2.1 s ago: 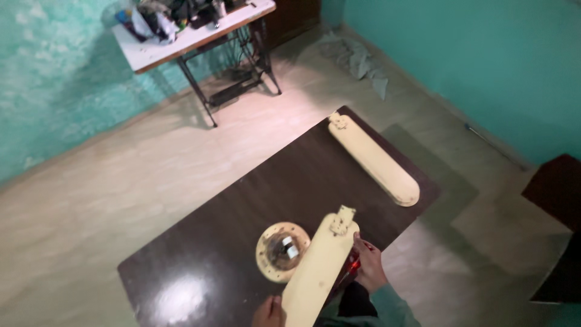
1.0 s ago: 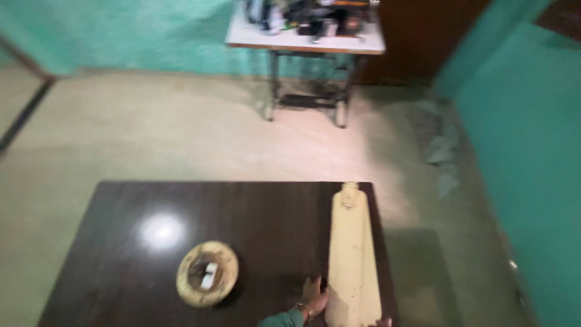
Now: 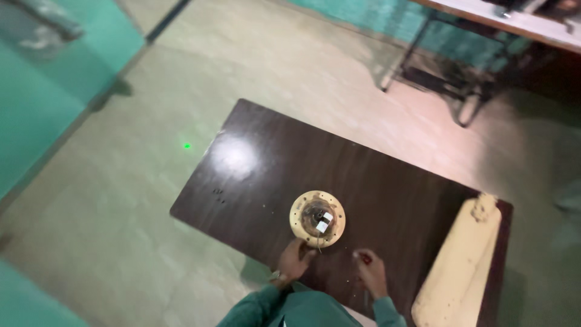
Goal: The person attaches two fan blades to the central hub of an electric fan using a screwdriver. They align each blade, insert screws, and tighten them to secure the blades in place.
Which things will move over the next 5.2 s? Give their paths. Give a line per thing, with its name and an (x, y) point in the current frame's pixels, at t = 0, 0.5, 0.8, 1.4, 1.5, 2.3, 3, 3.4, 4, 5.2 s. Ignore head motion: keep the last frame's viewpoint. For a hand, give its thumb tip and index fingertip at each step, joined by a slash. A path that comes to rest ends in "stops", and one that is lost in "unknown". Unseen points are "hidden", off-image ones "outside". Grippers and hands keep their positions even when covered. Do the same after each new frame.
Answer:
round cream fan motor hub: (318, 219) (318, 219) (318, 219) (318, 219) (318, 219) (318, 219) (318, 219) (323, 228) (321, 224) (303, 201)
small white cylindrical capacitor: (324, 223) (326, 232) (317, 246) (339, 245) (358, 252) (435, 243) stops
red-handled screwdriver: (366, 263) (340, 244) (342, 233) (346, 262) (355, 268) outside (414, 298) (397, 307) (347, 263) hidden
left hand: (315, 253)/(308, 244) (332, 240)/(325, 243) (319, 253)/(322, 242) (334, 255)/(339, 246) (349, 258)/(355, 250) (430, 250)/(432, 241) (361, 275)/(356, 262) (321, 249)/(295, 223) (322, 240)/(294, 205) (307, 214)/(298, 194)
right hand: (355, 254)/(355, 252) (329, 231)/(333, 226) (333, 225)/(335, 223) (344, 259)/(349, 242) (351, 268)/(357, 249) outside (405, 289)/(406, 288) (380, 272)/(384, 269) (335, 234)/(342, 229) (421, 278)/(465, 304)

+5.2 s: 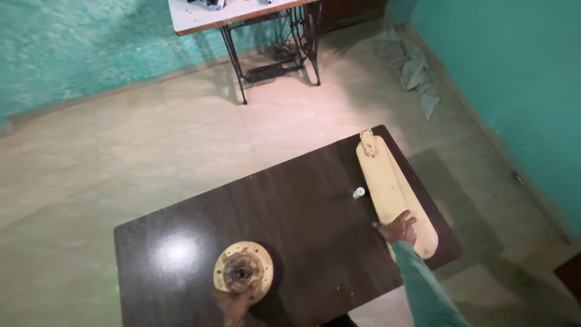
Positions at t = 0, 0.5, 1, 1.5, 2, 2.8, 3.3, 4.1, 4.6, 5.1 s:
cream fan blade with bracket: (385, 193) (391, 193) (402, 187) (327, 283) (322, 297) (317, 285) (318, 277) (318, 281) (319, 279) (319, 276)
round cream fan motor hub: (243, 272) (245, 271) (237, 281) (241, 274) (230, 271) (221, 268) stops
red-handled screwdriver: hidden hidden (415, 207) (368, 291) (364, 315) (354, 290) (357, 280) (355, 285) (353, 281) (351, 279)
left hand: (256, 280)/(234, 268) (255, 281)/(218, 281) (251, 284)/(217, 287) (251, 283)/(209, 288) (245, 278)/(205, 283) (237, 273)/(197, 281) (237, 301)/(213, 303) (189, 324)/(192, 324) (239, 282)/(235, 275) (242, 275)/(239, 269)
right hand: (375, 225)/(412, 211) (379, 218)/(412, 201) (392, 218)/(417, 193) (366, 313)/(344, 263) outside/(344, 282) (349, 310)/(328, 265) (353, 301)/(331, 258) (347, 307)/(331, 260) (349, 303)/(329, 260) (349, 300)/(326, 257)

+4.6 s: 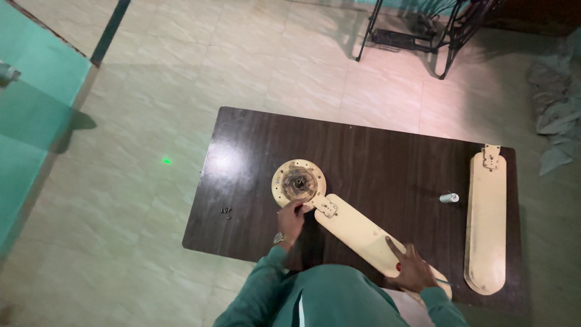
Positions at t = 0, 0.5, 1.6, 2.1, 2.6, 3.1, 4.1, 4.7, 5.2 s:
left hand: (302, 208)/(302, 201) (309, 204)/(309, 199) (313, 202)/(310, 198) (313, 202)/(313, 198) (316, 202)/(312, 201) (313, 200)/(314, 198) (314, 199)/(313, 201) (311, 201)/(312, 201) (312, 201)/(310, 196)

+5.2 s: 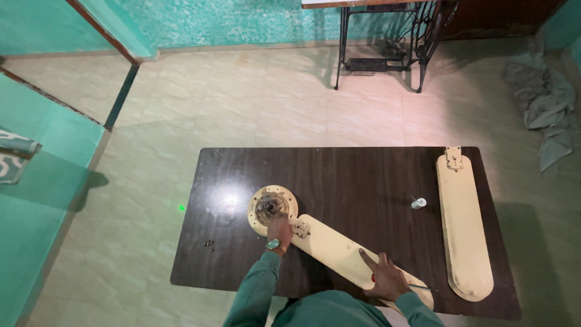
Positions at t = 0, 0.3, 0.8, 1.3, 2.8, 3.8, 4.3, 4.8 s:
red-handled screwdriver: (375, 278) (375, 276) (374, 275) (374, 274) (348, 284) (347, 270) (346, 263) (359, 271)
left hand: (289, 224)/(287, 219) (286, 223)/(287, 221) (287, 219)/(287, 217) (287, 220)/(288, 220) (220, 260)/(219, 258) (225, 241)/(227, 237) (291, 217)/(292, 215) (289, 215)/(289, 215)
right hand: (367, 293)/(362, 249) (366, 293)/(361, 248) (366, 292)/(361, 248) (366, 290)/(361, 246) (336, 278)/(351, 263) (313, 280)/(329, 269) (333, 275)/(352, 236) (341, 279)/(350, 236)

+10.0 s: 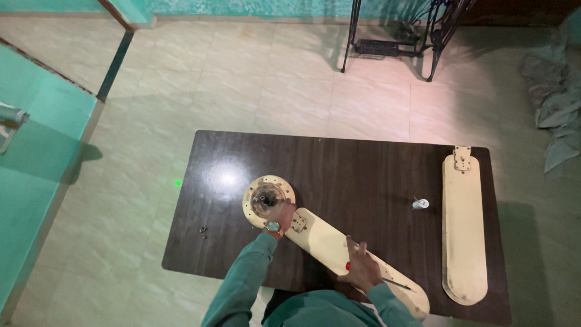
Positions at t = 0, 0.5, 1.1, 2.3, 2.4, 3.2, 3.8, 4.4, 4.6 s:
cream fan blade with bracket: (350, 259) (348, 259) (349, 259) (339, 260) stops
red-handled screwdriver: (360, 271) (359, 271) (360, 272) (291, 212) (285, 214) (284, 217) (285, 214) (278, 220) (278, 220)
left hand: (289, 213)/(291, 210) (289, 212)/(288, 210) (291, 210)/(292, 209) (255, 241)/(256, 225) (253, 234)/(253, 217) (256, 235)/(258, 220) (256, 234)/(258, 220) (262, 220)/(259, 184) (268, 217)/(268, 187)
right hand: (338, 282)/(350, 236) (338, 281)/(350, 236) (338, 281)/(351, 236) (295, 209)/(301, 203) (289, 211)/(294, 205) (286, 215)/(292, 210) (288, 213)/(290, 206) (280, 222)/(284, 224) (278, 225)/(283, 224)

